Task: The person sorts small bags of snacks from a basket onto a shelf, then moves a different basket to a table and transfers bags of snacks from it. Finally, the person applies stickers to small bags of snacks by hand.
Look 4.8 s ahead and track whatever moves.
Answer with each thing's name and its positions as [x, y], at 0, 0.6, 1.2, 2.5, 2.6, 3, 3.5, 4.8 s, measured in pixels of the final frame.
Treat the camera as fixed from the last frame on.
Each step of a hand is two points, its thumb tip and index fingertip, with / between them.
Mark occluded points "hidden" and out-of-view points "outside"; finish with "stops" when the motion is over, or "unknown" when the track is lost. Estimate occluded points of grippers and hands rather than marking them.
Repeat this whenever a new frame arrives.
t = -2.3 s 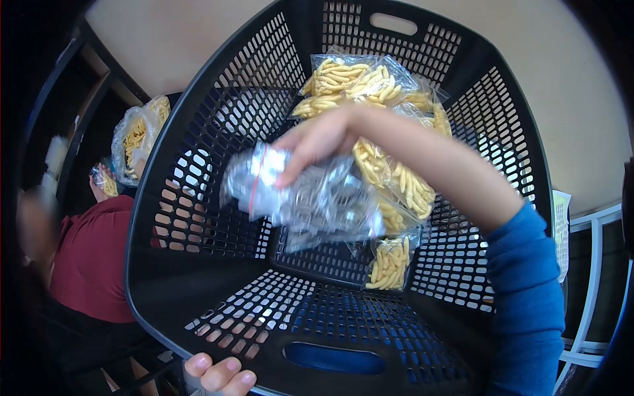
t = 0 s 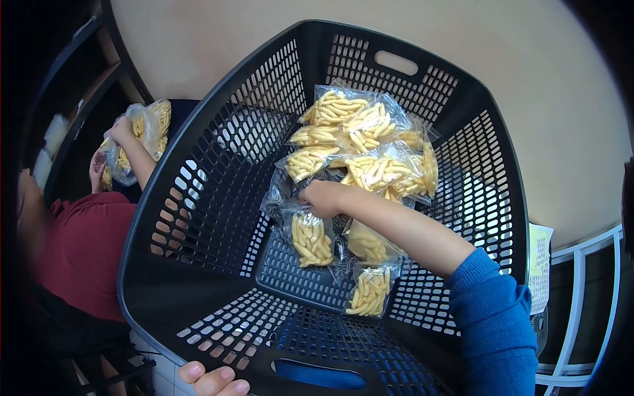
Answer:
bunch of dark seed bags: [292, 190] [292, 190] [292, 190] [292, 190] [292, 190] [292, 190] [292, 190] [305, 200]
bag of yellow snack sticks: [371, 290] [371, 290] [415, 189] [414, 131] stops
bag of yellow snack sticks: hidden hidden hidden [321, 219] [321, 219] [314, 222] [349, 296] [349, 296]
left hand: [265, 367]/[266, 384] [271, 371]/[264, 390] [259, 394]/[242, 374] [275, 394]/[256, 383] [275, 394]/[256, 384] [270, 381]/[252, 375] [267, 380]/[249, 372] [264, 378]/[246, 373]
right hand: [312, 213]/[304, 200] [339, 256]/[324, 224] [390, 221]/[392, 210] [414, 101]/[410, 99] [366, 135]/[366, 137] [324, 205]/[317, 190] [313, 194]/[317, 172] [312, 208]/[295, 199]

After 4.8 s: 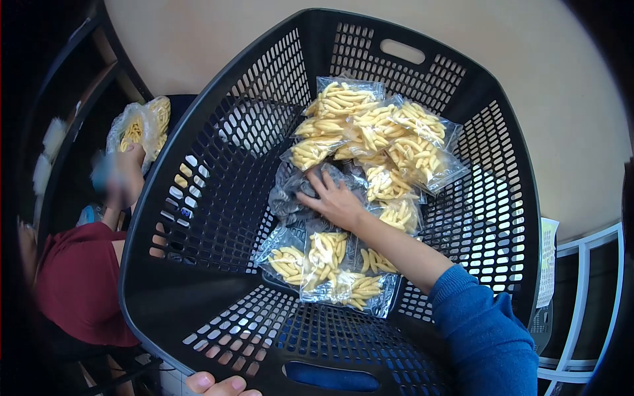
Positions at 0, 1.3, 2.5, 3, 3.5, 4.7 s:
large black perforated basket: [332, 218] [355, 211] [323, 181] stops
bunch of dark seed bags: [312, 195] [575, 159] [444, 176] stops
small zip bag of dark seeds: hidden hidden hidden [470, 188] [512, 232] [546, 257]
left hand: [275, 383]/[257, 380] [289, 394]/outside outside [425, 381]/[414, 392] [497, 312]/[497, 305] [542, 268]/[542, 257]
right hand: [319, 202]/[301, 194] [583, 171]/[590, 147] [465, 196]/[464, 166] [477, 195]/[475, 187] [521, 226]/[524, 213] [556, 254]/[555, 254]

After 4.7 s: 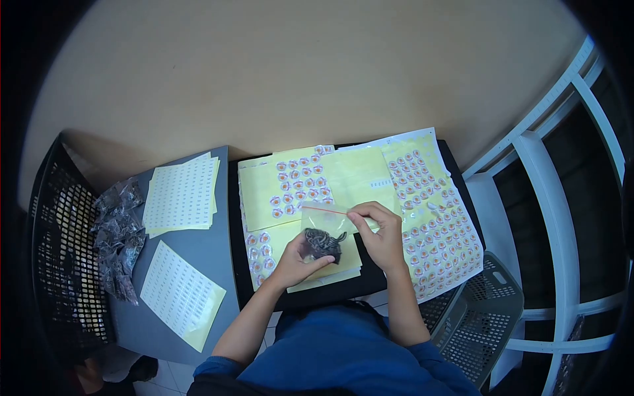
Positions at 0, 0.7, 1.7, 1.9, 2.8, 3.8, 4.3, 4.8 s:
small zip bag of dark seeds: [323, 236] [311, 250] [314, 243] [318, 239] [265, 232] [256, 228] [261, 228] [256, 226]
left hand: [332, 259]/[327, 235] [309, 240]/[307, 238] [305, 238]/[306, 239] [304, 238]/[305, 240] [251, 219]/[262, 225] [250, 221]/[256, 220] stops
right hand: [353, 216]/[355, 217] [315, 237]/[314, 237] [324, 233]/[326, 232] [331, 230]/[332, 230] [335, 211]/[331, 204] [280, 206]/[276, 195] [276, 205]/[276, 198] [275, 199]/[277, 199]

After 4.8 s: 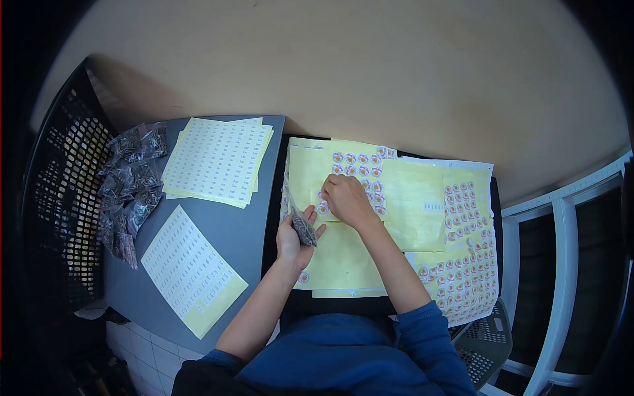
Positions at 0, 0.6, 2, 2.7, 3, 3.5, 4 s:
small zip bag of dark seeds: [300, 220] [296, 218] [341, 218] [358, 231] stops
round logo sticker: [324, 194] [324, 187] [373, 226] [372, 249] [371, 246] [372, 245] [372, 240]
left hand: [292, 214]/[303, 213] [291, 215]/[299, 213] [347, 230]/[338, 203] [364, 254]/[362, 232] stops
right hand: [327, 194]/[328, 194] [335, 187]/[333, 182] [380, 219]/[365, 209] [372, 248]/[374, 245] [369, 249]/[372, 244] [368, 250]/[370, 244] [371, 245]/[371, 240]

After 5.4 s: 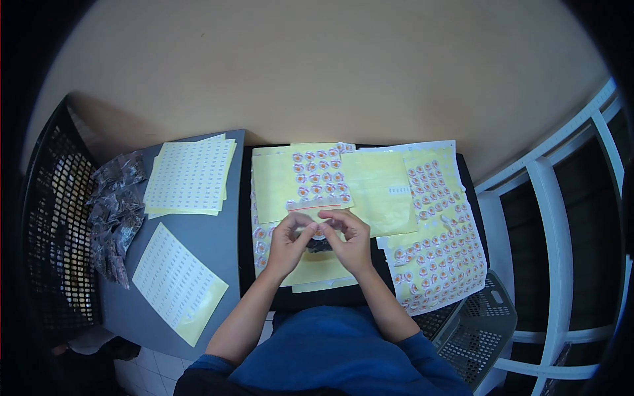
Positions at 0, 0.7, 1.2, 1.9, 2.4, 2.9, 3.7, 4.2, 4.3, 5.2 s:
small zip bag of dark seeds: [318, 233] [314, 227] [314, 227] [319, 244] [322, 261] [321, 266] [323, 267] [383, 227] [466, 221] hidden
round logo sticker: [318, 233] [314, 228] [315, 228] [319, 240] [325, 259] [326, 262] hidden hidden hidden hidden
small white label sticker: [390, 190] [390, 190] [392, 190] [394, 191] [342, 221] [333, 239] [335, 239] hidden hidden hidden
left hand: [314, 227]/[314, 225] [308, 219]/[309, 222] [309, 219]/[311, 223] [319, 230]/[316, 221] [331, 248]/[332, 236] [332, 253]/[335, 243] [336, 257]/[337, 242] [339, 262]/[331, 229] [337, 260]/[330, 227] [145, 196]/[133, 189]
right hand: [323, 226]/[322, 214] [387, 201]/[394, 188] [386, 201]/[394, 191] [389, 193]/[392, 189] [346, 230]/[349, 225] [339, 234]/[338, 234] [334, 231]/[337, 210] [410, 230]/[422, 218] [480, 243]/[493, 238] [449, 331]/[451, 334]

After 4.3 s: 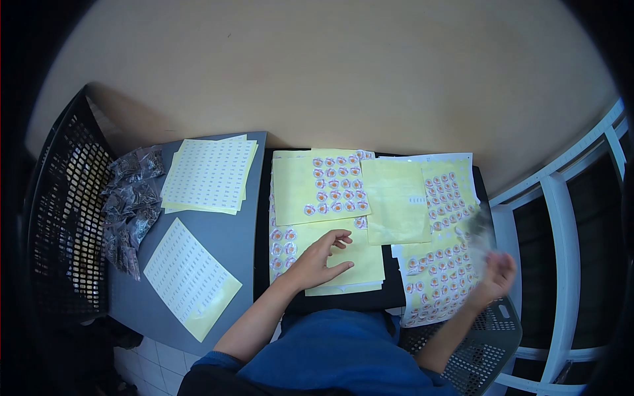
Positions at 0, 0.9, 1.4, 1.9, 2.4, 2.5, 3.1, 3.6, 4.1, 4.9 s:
small zip bag of dark seeds: hidden [149, 194] [152, 176] [170, 151] [373, 210] [384, 214] [374, 241] [367, 246] [371, 245] [375, 241]
left hand: [352, 266]/[348, 234] [163, 190]/[150, 183] [157, 167]/[150, 167] [170, 163]/[166, 172] [359, 228]/[340, 216] [360, 224]/[339, 198] [371, 231]/[371, 226] [366, 234]/[361, 232] [371, 237]/[363, 199] [360, 228]/[335, 171]
right hand: [491, 257]/[504, 252] [455, 343]/[456, 346] [516, 317]/[519, 317] [457, 243]/[463, 241] [399, 211]/[397, 209] [404, 216]/[404, 212] [383, 230]/[386, 226] [379, 233]/[382, 231] [382, 235]/[386, 231] [392, 232]/[387, 226]

